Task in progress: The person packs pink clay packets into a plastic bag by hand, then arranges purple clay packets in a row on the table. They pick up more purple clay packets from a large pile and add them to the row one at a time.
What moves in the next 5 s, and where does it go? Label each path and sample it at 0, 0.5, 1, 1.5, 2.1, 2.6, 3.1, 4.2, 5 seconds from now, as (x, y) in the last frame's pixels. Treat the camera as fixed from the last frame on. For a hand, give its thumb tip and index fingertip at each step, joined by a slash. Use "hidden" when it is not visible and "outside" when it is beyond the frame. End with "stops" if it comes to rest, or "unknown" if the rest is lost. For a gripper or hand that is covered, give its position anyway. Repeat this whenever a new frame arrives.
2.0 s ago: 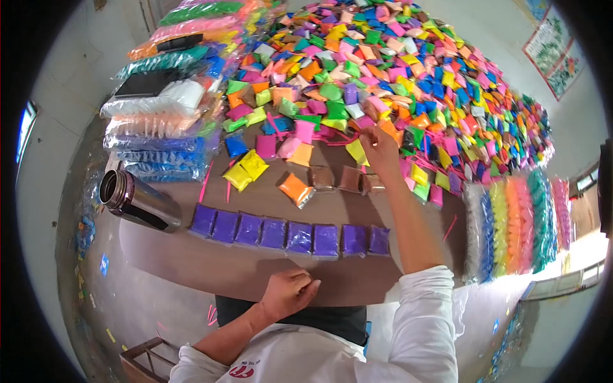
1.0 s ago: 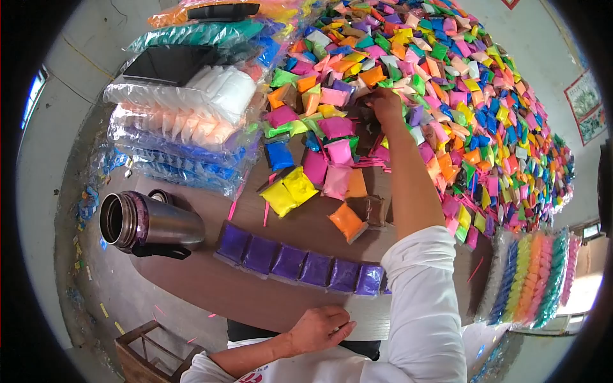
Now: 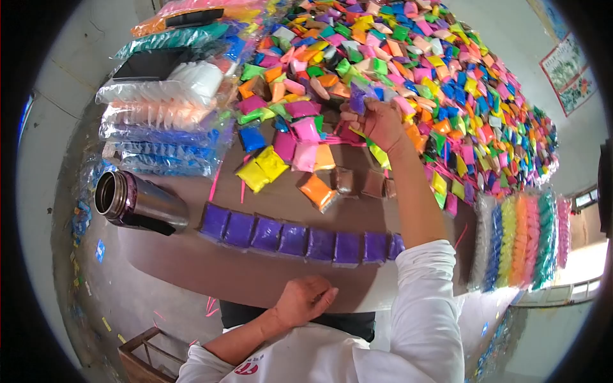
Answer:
purple clay packet: (358, 99) (361, 260) (336, 282) (338, 286) (338, 287) (354, 289) (417, 248) stops
left hand: (334, 291)/(328, 292) (327, 286)/(328, 290) (335, 295)/(322, 294) (337, 298)/(325, 295) (340, 304)/(329, 297) (337, 297)/(326, 295) (336, 294)/(327, 295) (334, 295)/(326, 294) (331, 299)/(322, 298)
right hand: (365, 104)/(355, 101) (372, 263)/(366, 241) (350, 295)/(345, 269) (345, 291)/(345, 274) (347, 287)/(337, 287) (360, 292)/(357, 283) (419, 250)/(426, 240) (347, 254)/(355, 230) (297, 256)/(289, 232)

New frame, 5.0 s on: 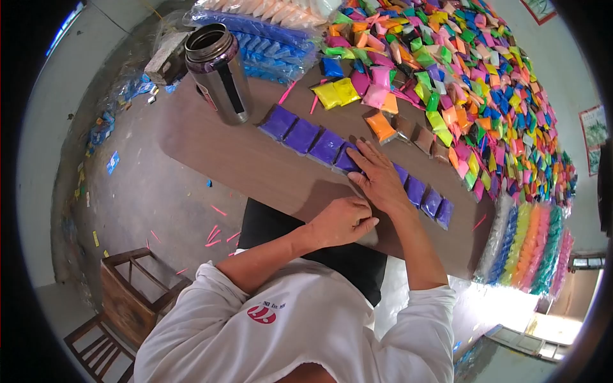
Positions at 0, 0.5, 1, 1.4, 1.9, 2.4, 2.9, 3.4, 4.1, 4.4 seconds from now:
left hand: (374, 223)/(364, 221) (375, 224)/(360, 223) (376, 225)/(367, 222) (377, 223)/(369, 222) (387, 235)/(377, 232) (413, 255)/(404, 248) (422, 242)/(411, 238) (420, 239)/(409, 236) (417, 238)/(419, 235) (419, 240)/(411, 238)
right hand: (351, 176)/(351, 149) (312, 154)/(308, 129) (445, 212)/(462, 199) (435, 211)/(452, 197) (467, 219)/(462, 210) (467, 216)/(461, 208) (483, 144)/(496, 136) (453, 74)/(465, 79) (406, 44)/(419, 43) (428, 51)/(424, 51)

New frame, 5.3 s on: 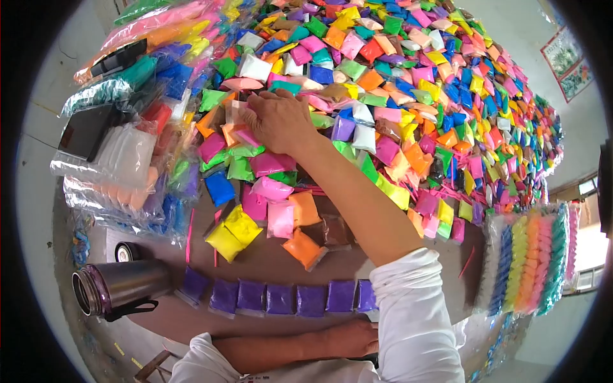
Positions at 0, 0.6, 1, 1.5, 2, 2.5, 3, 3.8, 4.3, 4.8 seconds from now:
blue clay packet: hidden hidden hidden hidden hidden hidden hidden (279, 103) (338, 101) (354, 160)
left hand: (383, 346)/(388, 338) (385, 342)/(386, 338) (381, 342)/(383, 337) (382, 346)/(379, 342) (384, 346)/(376, 342) (385, 341)/(381, 339) (384, 344)/(374, 342) stops
right hand: (241, 116)/(256, 105) (317, 54)/(344, 50) (255, 100)/(266, 86) (324, 67)/(332, 62) (306, 90)/(299, 81) (317, 79)/(324, 68) (397, 78)/(393, 70) (283, 116)/(283, 103) (344, 96)/(337, 99) (407, 128)/(399, 113)

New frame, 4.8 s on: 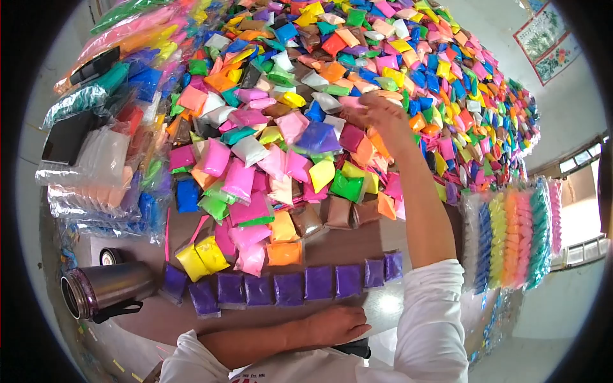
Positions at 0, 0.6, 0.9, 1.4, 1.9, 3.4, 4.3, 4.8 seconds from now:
left hand: (368, 329)/(356, 328) (367, 332)/(358, 330) (365, 331)/(357, 328) (367, 330)/(358, 328) (367, 330)/(361, 328) (356, 340)/(355, 337) (368, 326)/(357, 324) (371, 324)/(357, 322)
right hand: (370, 113)/(361, 99) (343, 80)/(367, 69) (270, 107)/(271, 93) (420, 85)/(423, 83) (335, 68)/(347, 55) (333, 50)/(336, 40) (441, 276)/(429, 285) (437, 275)/(427, 277)

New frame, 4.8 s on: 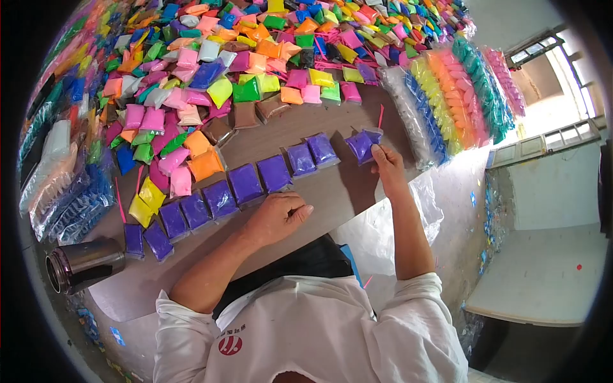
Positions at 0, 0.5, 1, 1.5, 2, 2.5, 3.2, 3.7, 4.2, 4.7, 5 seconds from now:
purple clay packet: (359, 146) (342, 174) (306, 203) (313, 200) (330, 190) (356, 153) (342, 144) stops
purple clay packet: (372, 137) (352, 156) (314, 184) (316, 185) (335, 171) (363, 137) (373, 133) (315, 211) (313, 197) (313, 205) (329, 186)
left hand: (310, 209)/(298, 213) (311, 210)/(300, 212) (313, 216)/(309, 211) (314, 217)/(309, 213) (307, 210)/(301, 217) (310, 212)/(296, 215) (308, 212)/(298, 215) (310, 210)/(296, 219) (307, 201)/(303, 213) (313, 225)/(305, 220) (307, 213)/(298, 217)
right hand: (374, 146)/(366, 153) (359, 174)/(348, 176) (315, 208)/(310, 201) (314, 207)/(311, 202) (332, 188)/(326, 184) (358, 151)/(354, 149) (372, 148)/(369, 145) (314, 222)/(312, 196) (319, 202)/(315, 196) (315, 205)/(310, 201) (336, 187)/(333, 183)

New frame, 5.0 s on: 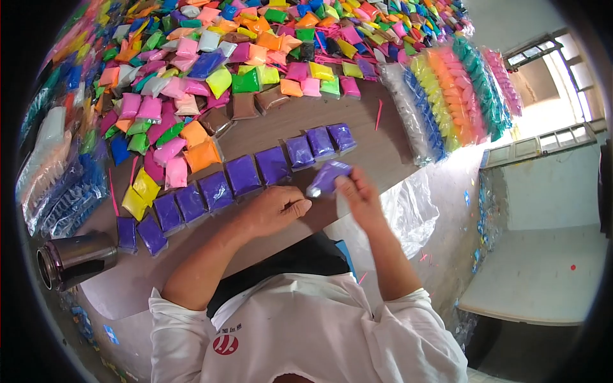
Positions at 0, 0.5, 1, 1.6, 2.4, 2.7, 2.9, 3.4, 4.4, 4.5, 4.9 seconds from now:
purple clay packet: (329, 178) (366, 139) (360, 139) stops
left hand: (307, 206)/(297, 210) (307, 207)/(300, 207) (307, 206)/(301, 207) (306, 205)/(301, 207) (306, 204)/(300, 205) (307, 200)/(301, 202) (308, 204)/(304, 204) (306, 207)/(303, 205) (306, 203)/(302, 205) (303, 200)/(303, 202) (305, 194)/(306, 191)
right hand: (336, 180)/(333, 175) (371, 138)/(374, 138) (377, 113)/(379, 108) (335, 16)/(353, 14) (338, 10)/(346, 6) (346, 23)/(354, 17) (328, 18)/(331, 15) (308, 31)/(310, 34) outside outside outside

